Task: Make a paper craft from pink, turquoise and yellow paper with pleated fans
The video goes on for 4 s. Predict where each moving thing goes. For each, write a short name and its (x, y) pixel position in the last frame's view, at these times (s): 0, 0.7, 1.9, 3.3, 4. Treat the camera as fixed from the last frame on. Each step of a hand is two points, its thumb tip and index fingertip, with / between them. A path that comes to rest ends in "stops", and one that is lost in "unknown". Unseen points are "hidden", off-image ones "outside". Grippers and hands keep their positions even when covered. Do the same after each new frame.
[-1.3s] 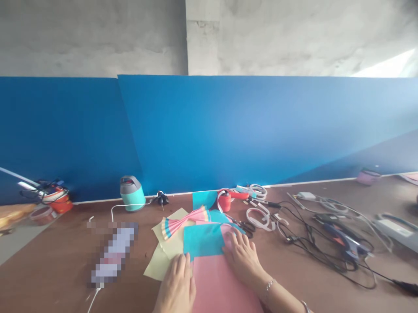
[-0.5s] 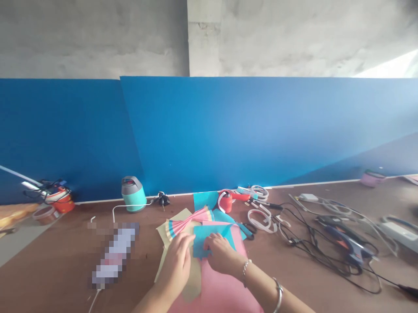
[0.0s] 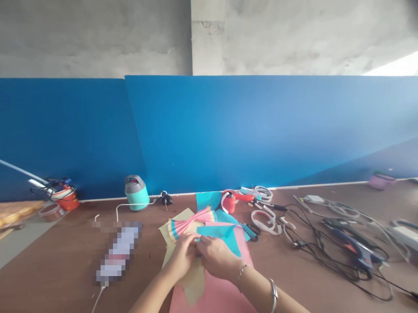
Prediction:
turquoise paper sheet: (217, 238) (218, 238) (214, 239) (210, 238) (209, 238)
left hand: (193, 250)/(201, 237) (192, 253)/(203, 242) (192, 253)/(204, 242) (195, 253)/(199, 248) (192, 253)/(197, 250)
right hand: (205, 254)/(198, 252) (203, 258)/(202, 263) (206, 258)/(206, 265) (214, 254)/(206, 250) (214, 254)/(206, 250)

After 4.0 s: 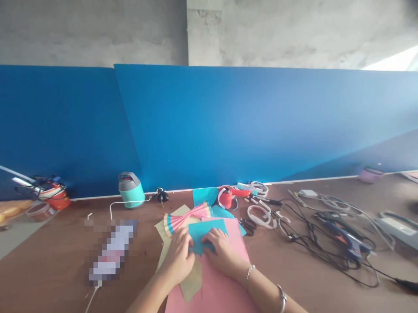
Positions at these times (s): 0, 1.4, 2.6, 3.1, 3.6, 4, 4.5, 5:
turquoise paper strip: hidden hidden (202, 258) (200, 255) (206, 264) (201, 260) (206, 268) (205, 267)
left hand: (189, 249)/(194, 246) (194, 247)/(201, 236) (193, 251)/(203, 239) (191, 245)/(203, 232) (194, 246)/(203, 235) (193, 245)/(206, 233) (199, 245)/(211, 236) (204, 242)/(215, 228)
right hand: (211, 249)/(203, 246) (204, 252)/(202, 259) (210, 259)/(205, 265) (207, 251)/(204, 256) (214, 257)/(207, 264) (212, 249)/(208, 255) (215, 255)/(210, 263) (214, 248)/(210, 255)

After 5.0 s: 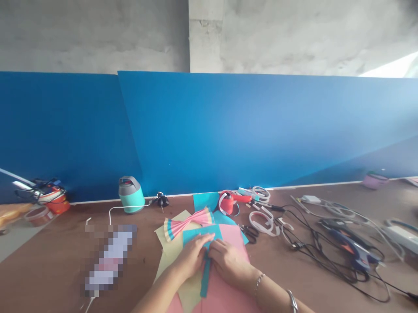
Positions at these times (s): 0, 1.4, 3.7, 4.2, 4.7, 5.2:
turquoise paper sheet: (202, 237) (205, 242) (184, 225) (181, 217) (199, 236) (204, 233)
turquoise paper strip: (206, 276) (230, 291) hidden (204, 210) (208, 209) (208, 209)
yellow paper sheet: (189, 290) (189, 290) (189, 290) (189, 290) (189, 290) (187, 275)
left hand: (204, 249)/(216, 235) (203, 249)/(214, 239) (173, 226)/(172, 225) (171, 229)/(171, 225) (200, 249)/(213, 243) (179, 255)/(183, 258)
right hand: (215, 256)/(211, 263) (232, 259)/(221, 265) unknown

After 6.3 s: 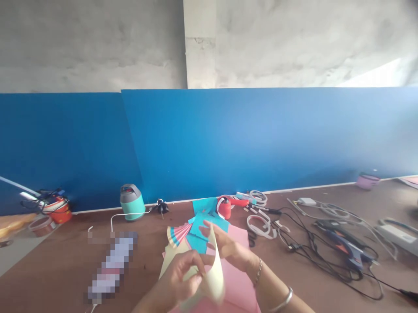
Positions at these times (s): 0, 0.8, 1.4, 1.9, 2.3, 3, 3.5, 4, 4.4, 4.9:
yellow paper sheet: (209, 274) (201, 252) (201, 255) stops
left hand: (205, 278)/(201, 278) (188, 275)/(197, 277) (186, 279)/(187, 289) (185, 276)/(184, 292) (184, 277)/(183, 291) (183, 279)/(183, 290) (181, 279)/(201, 266) (193, 286)/(207, 280) (190, 288)/(204, 285) (169, 304)/(190, 284)
right hand: (219, 257)/(204, 226) (219, 270)/(212, 276) (224, 267)/(229, 274) (223, 266)/(231, 271) (228, 264)/(233, 270) (229, 265)/(233, 270) (229, 266)/(232, 269) (229, 265)/(230, 268) (216, 269)/(217, 242) (236, 256)/(232, 236)

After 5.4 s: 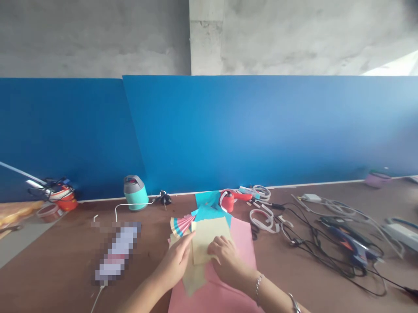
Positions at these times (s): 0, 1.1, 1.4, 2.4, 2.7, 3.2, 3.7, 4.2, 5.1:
left hand: (186, 251)/(197, 235) (185, 261)/(199, 237) (186, 259)/(196, 235) (192, 260)/(200, 240) (189, 261)/(200, 240) (189, 258)/(197, 236) (192, 254)/(201, 236) (196, 253)/(204, 239) (199, 254)/(211, 241)
right hand: (217, 261)/(208, 257) (242, 249)/(227, 232) (219, 252)/(207, 250) (202, 262)/(205, 271) (216, 268)/(204, 265) (212, 263)/(201, 258) (212, 261)/(203, 258) (211, 258)/(204, 258) (208, 262)/(209, 272)

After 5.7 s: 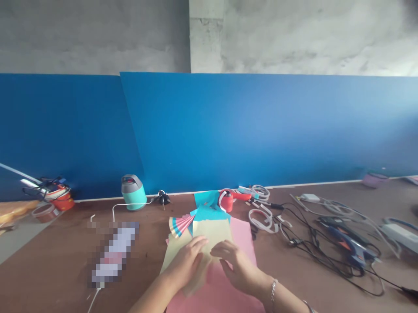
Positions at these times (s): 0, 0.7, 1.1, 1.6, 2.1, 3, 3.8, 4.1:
yellow paper sheet: (212, 239) (210, 238) (209, 240) (208, 239) (197, 241) stops
yellow paper strip: (211, 276) (197, 277) (209, 287) (207, 282) (211, 285) (217, 287) (223, 288) (233, 291)
left hand: (197, 255)/(210, 242) (198, 255)/(212, 240) (196, 255)/(211, 240) (195, 254)/(210, 241) (206, 253)/(218, 246) (207, 252)/(219, 246) (206, 252)/(216, 244) (205, 252)/(216, 243)
right hand: (224, 265)/(210, 264) (208, 260)/(205, 266) (215, 269)/(210, 280) (217, 262)/(212, 267) (210, 262)/(212, 271) (222, 262)/(210, 263) (226, 263)/(215, 268) (235, 269)/(232, 285)

